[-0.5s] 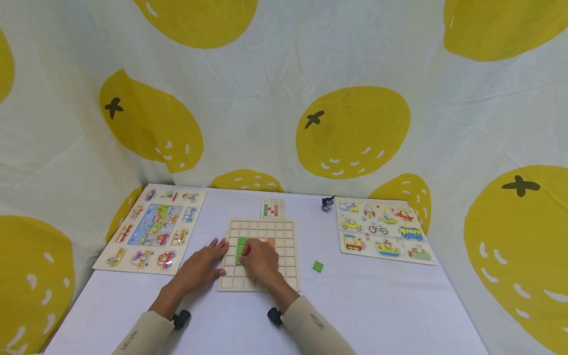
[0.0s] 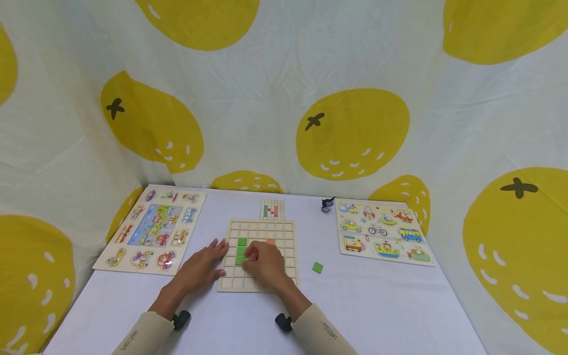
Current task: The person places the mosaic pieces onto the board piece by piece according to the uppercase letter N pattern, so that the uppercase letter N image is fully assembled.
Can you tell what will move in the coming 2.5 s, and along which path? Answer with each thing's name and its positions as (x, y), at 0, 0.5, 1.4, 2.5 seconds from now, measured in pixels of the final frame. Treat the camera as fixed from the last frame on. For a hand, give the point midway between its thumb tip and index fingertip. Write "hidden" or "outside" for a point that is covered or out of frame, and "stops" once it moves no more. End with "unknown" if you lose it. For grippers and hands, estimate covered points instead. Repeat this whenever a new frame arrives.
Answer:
green square mosaic tile: (318, 267) (317, 267) (315, 267) (254, 270)
right hand: (250, 261) (293, 261) (320, 269) (262, 269)

